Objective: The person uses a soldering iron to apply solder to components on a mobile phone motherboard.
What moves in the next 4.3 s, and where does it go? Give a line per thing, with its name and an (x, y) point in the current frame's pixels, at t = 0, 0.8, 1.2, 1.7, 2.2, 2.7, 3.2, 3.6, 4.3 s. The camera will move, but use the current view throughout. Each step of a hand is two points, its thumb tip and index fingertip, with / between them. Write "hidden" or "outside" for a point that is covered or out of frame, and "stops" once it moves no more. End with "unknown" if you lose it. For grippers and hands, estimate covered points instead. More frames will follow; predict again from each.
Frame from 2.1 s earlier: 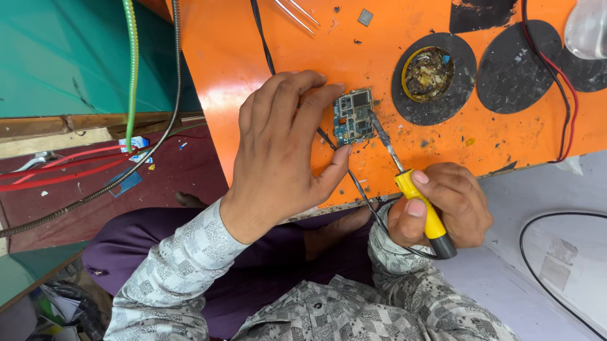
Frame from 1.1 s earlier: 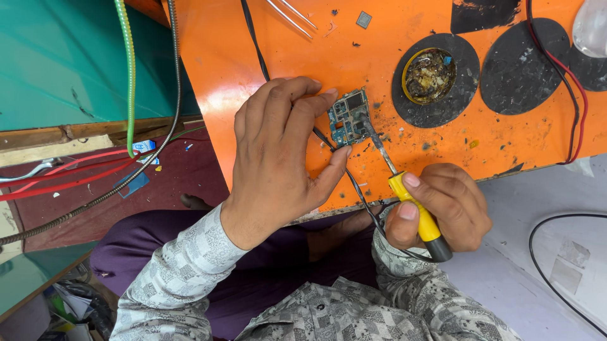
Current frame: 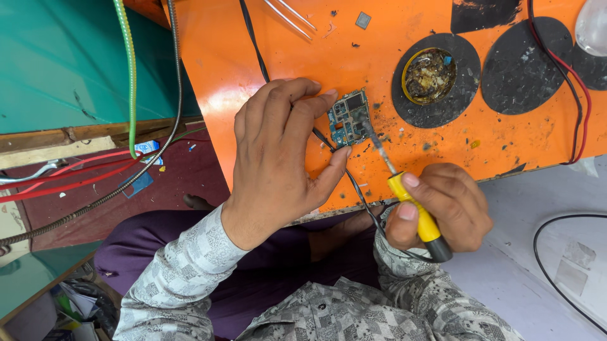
yellow-handled soldering iron: (401, 186) (483, 175) (469, 175) (447, 176) (411, 173) (402, 175) (410, 177) stops
phone motherboard: (350, 118) (364, 110) (378, 107) (355, 113) (351, 108) (355, 106) (358, 106) (360, 107) (363, 109)
left hand: (341, 153)/(329, 95) (355, 149)/(342, 86) (365, 146)/(351, 86) (346, 150)/(331, 91) (344, 144)/(328, 84) (348, 143)/(334, 82) (350, 143)/(337, 81) (350, 145)/(339, 83) (354, 147)/(341, 85)
right hand: (409, 200)/(414, 176) (479, 195)/(502, 176) (438, 192)/(464, 175) (430, 190)/(453, 168) (413, 177)/(426, 160) (406, 180)/(414, 166) stops

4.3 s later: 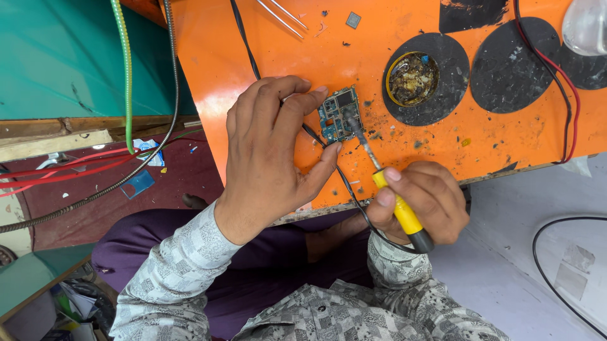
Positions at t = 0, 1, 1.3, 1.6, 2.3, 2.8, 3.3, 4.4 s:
yellow-handled soldering iron: (384, 180) (392, 181) (384, 183) (389, 182) (382, 193) (362, 197) (363, 188) (367, 189)
phone motherboard: (340, 115) (341, 118) (340, 119) (340, 120) (338, 135) (325, 140) (321, 132) (318, 127)
left hand: (334, 151)/(318, 92) (334, 152)/(321, 97) (334, 154)/(319, 97) (333, 154)/(320, 99) (332, 162)/(319, 117) (318, 165)/(305, 123) (315, 159)/(300, 114) (313, 156)/(297, 110)
right hand: (384, 182)/(392, 170) (393, 183)/(400, 170) (383, 186)/(392, 174) (391, 184)/(398, 172) (386, 192)/(391, 180) (363, 198)/(366, 186) (367, 189)/(371, 176) (371, 192)/(378, 181)

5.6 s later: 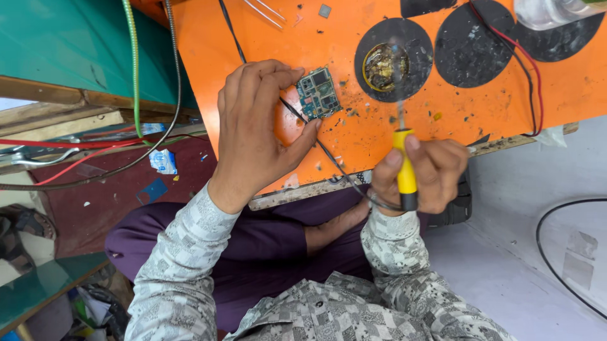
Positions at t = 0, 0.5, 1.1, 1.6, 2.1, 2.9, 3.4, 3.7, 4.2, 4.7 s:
yellow-handled soldering iron: (403, 140) (363, 150) (359, 151) (363, 149) (358, 149) (362, 147) (360, 149) (364, 147) (368, 150) (392, 135)
right hand: (398, 147)/(412, 135) (363, 155)/(369, 145) (359, 156)/(365, 148) (365, 152)/(367, 144) (359, 155)/(363, 147) (365, 151)/(367, 143) (362, 154)/(366, 146) (365, 149)/(368, 140) (369, 154)/(374, 146) (390, 144)/(398, 130)

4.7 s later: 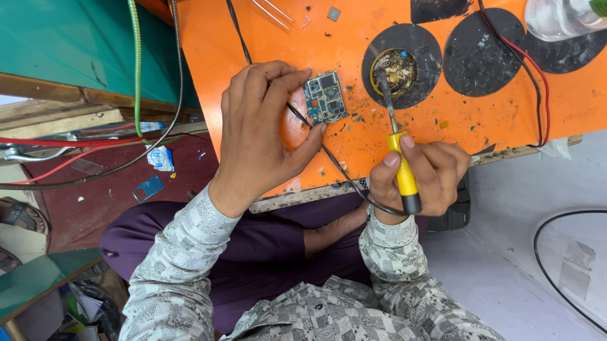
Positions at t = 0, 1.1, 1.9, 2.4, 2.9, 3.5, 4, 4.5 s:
yellow-handled soldering iron: (397, 143) (417, 123) (421, 123) (447, 123) (437, 160) (414, 118) (413, 110) (416, 112)
round yellow flux tin: (394, 73) (400, 36) (396, 23) (391, 13) (398, 10) (406, 22) (403, 30) (403, 32)
left hand: (320, 131)/(304, 76) (383, 65)/outside (380, 51)/outside (380, 44)/outside (394, 44)/outside (388, 59)/outside (384, 64)/outside (383, 66)/outside
right hand: (395, 153)/(404, 139) (412, 134)/(428, 123) (414, 131)/(429, 124) (421, 136)/(461, 127) (458, 188)/(434, 164) (413, 128)/(431, 117) (408, 120)/(428, 108) (414, 120)/(432, 110)

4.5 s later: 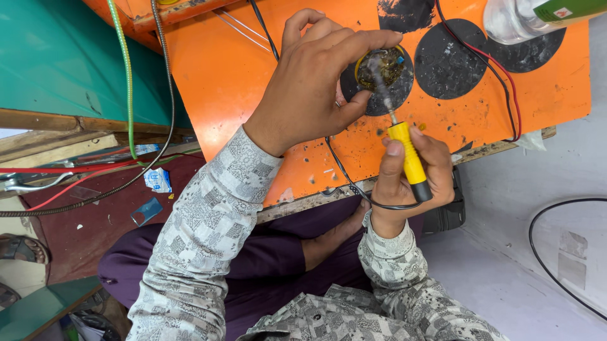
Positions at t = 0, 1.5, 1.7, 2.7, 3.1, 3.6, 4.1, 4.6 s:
yellow-handled soldering iron: (399, 134) (381, 125) (379, 127) (354, 145) (348, 143) (346, 147) (351, 143) (352, 145)
phone motherboard: hidden (319, 105) (317, 111) (297, 99) (295, 98) (296, 98) stops
left hand: (365, 96)/(394, 39) (318, 152)/(304, 89) (322, 138)/(299, 89) (312, 128)/(278, 84) (313, 127)/(278, 88) (313, 127)/(278, 88) (311, 125)/(278, 86) (309, 122)/(282, 74)
right hand: (398, 141)/(414, 131) (373, 130)/(386, 114) (369, 128)/(385, 120) (347, 143)/(366, 137) (334, 146)/(355, 138) (335, 149)/(354, 142) (340, 142)/(359, 136) (342, 147)/(362, 140)

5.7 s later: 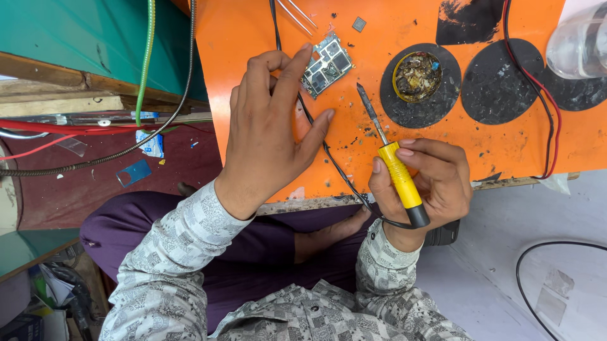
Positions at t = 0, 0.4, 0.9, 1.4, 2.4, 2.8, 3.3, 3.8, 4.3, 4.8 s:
yellow-handled soldering iron: (391, 154) (389, 154) (381, 155) (373, 155) (371, 157) (372, 156) (368, 157) (370, 157) (372, 157) (377, 154)
phone motherboard: (325, 64) (328, 70) (336, 78) (335, 79) (335, 79) stops
left hand: (326, 116)/(304, 48) (322, 107)/(300, 52) (323, 108)/(319, 62) (323, 109)/(316, 63) (324, 109)/(317, 64) stops
right hand: (379, 154)/(405, 153) (377, 153)/(403, 151) (371, 154)/(397, 154) (360, 158)/(388, 157) (358, 160)/(384, 160) (359, 161)/(386, 159) (357, 160)/(382, 162) (357, 161)/(383, 161) (360, 161)/(386, 159) (363, 159)/(390, 155)

